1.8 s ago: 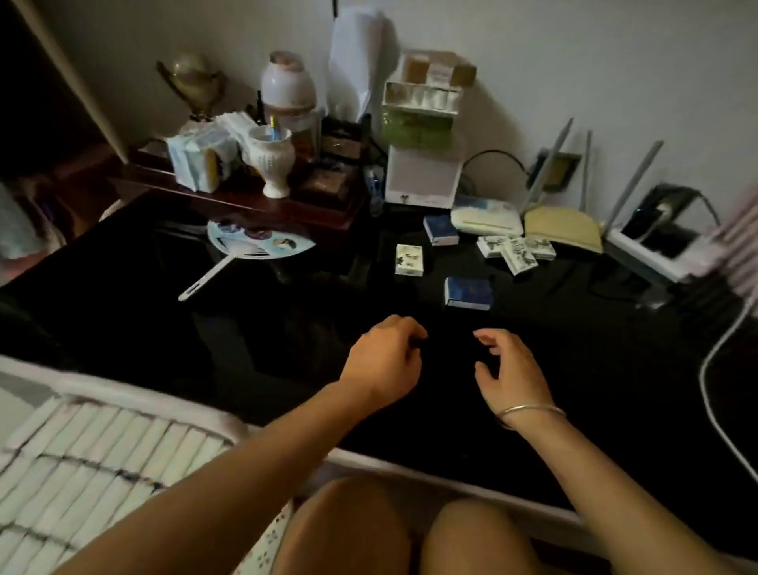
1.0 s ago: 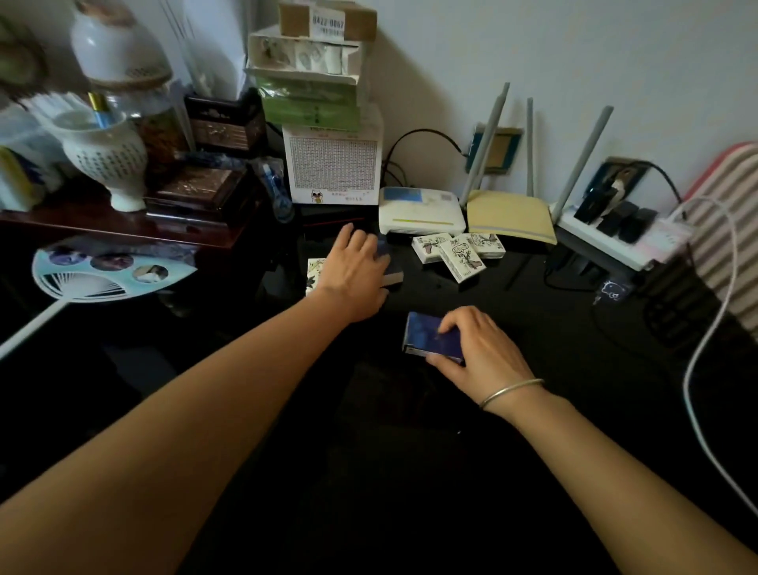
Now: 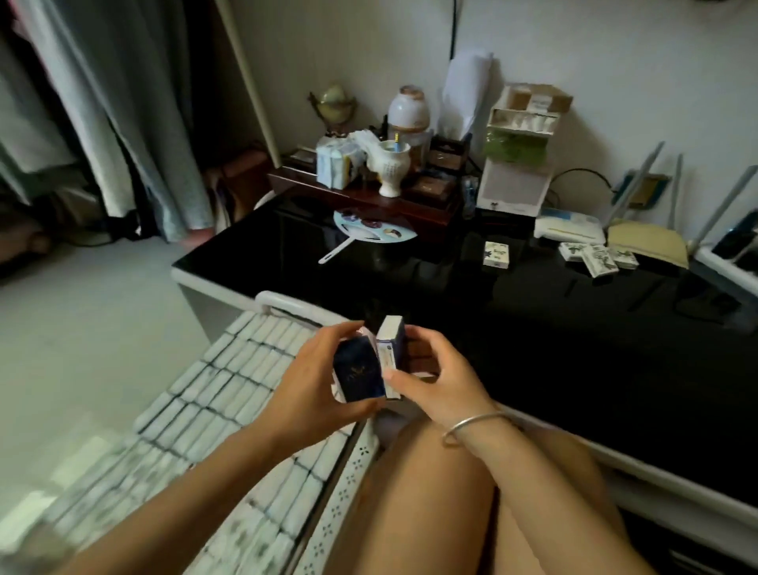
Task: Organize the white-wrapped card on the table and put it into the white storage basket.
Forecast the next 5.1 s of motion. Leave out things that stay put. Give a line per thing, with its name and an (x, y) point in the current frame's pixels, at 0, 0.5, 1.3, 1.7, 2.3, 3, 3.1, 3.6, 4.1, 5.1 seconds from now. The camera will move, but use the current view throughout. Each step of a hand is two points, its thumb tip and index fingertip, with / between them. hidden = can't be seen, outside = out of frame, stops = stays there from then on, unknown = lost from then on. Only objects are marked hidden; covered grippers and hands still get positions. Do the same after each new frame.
blue card box: (356, 368) (165, 477) outside outside outside outside outside outside outside hidden
blue card box: (392, 353) (242, 431) (187, 532) outside outside outside outside outside outside hidden
left hand: (388, 403)/(364, 320) (234, 471)/(209, 365) (50, 552)/(54, 562) outside outside outside outside outside outside (501, 308)/(508, 303)
right hand: (380, 374)/(398, 328) (176, 448)/(232, 416) outside/(180, 559) outside outside/(145, 564) outside outside outside outside (542, 316)/(544, 311)

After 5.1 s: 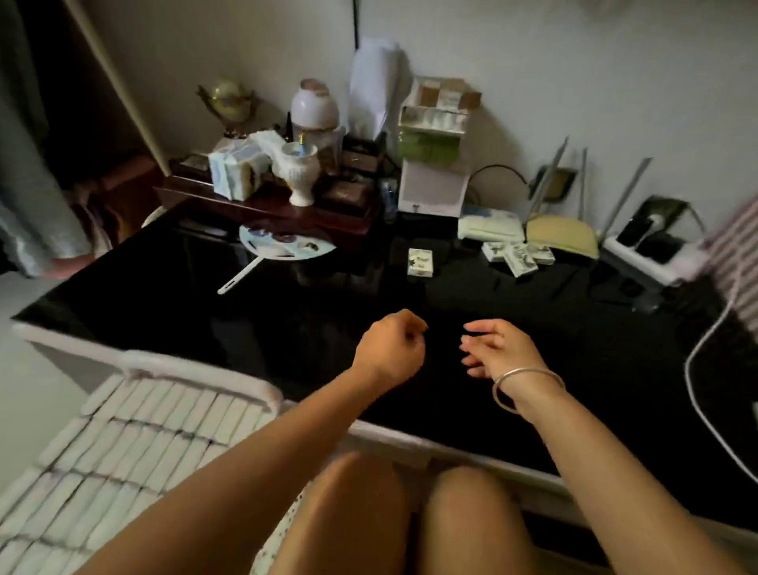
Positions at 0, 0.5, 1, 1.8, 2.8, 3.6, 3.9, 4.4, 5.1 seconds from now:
white patterned card box: (419, 262) (419, 264) (417, 298) (91, 542) outside outside outside hidden hidden
white patterned card box: (519, 260) (515, 257) (486, 301) outside outside outside outside hidden hidden
left hand: (419, 335)/(427, 327) (434, 284)/(422, 254) (419, 316)/(410, 278) (127, 562)/(114, 508) outside outside outside outside (495, 294)/(491, 274)
right hand: (462, 339)/(465, 331) (488, 275)/(510, 240) (473, 315)/(486, 294) (111, 574)/(109, 480) outside outside outside (178, 522)/(143, 520) (521, 301)/(523, 271)

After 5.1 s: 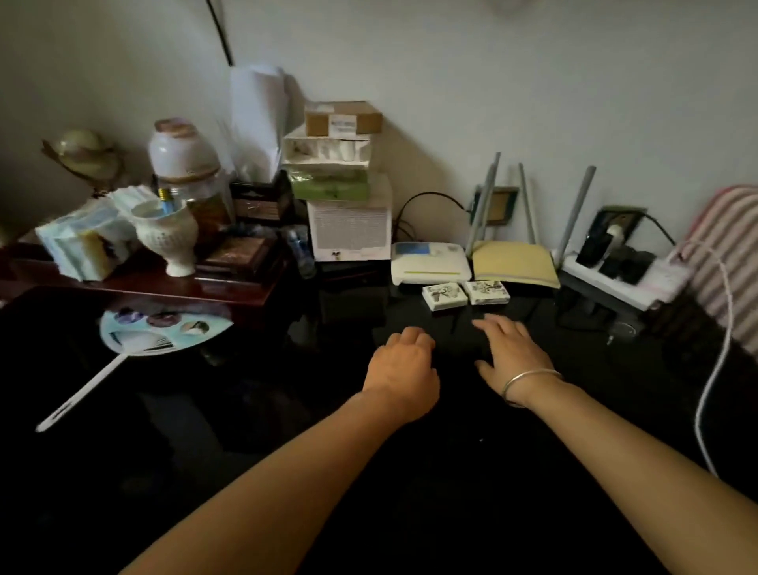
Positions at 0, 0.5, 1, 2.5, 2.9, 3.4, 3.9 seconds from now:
white patterned card box: (444, 296) (447, 301) (398, 388) hidden hidden hidden hidden
white patterned card box: (486, 292) (487, 308) (446, 398) hidden hidden hidden hidden
left hand: (438, 364)/(432, 334) (456, 319)/(439, 294) (412, 409)/(387, 351) unknown
right hand: (477, 360)/(474, 319) (489, 323)/(493, 298) (434, 423)/(445, 371) unknown

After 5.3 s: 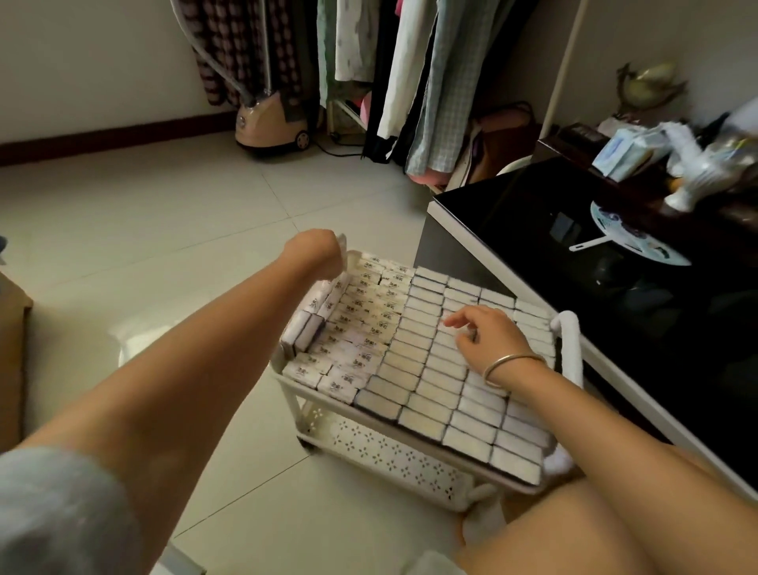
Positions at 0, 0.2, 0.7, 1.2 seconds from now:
white wheeled storage basket cart: (417, 362) (426, 384) (438, 373) (431, 343)
left hand: (324, 260)/(334, 244) (374, 239)/(380, 225) (359, 301)/(327, 259) (383, 319)/(346, 318)
right hand: (463, 334)/(444, 326) (469, 329)/(457, 323) (463, 363)/(479, 323) (458, 344)/(483, 296)

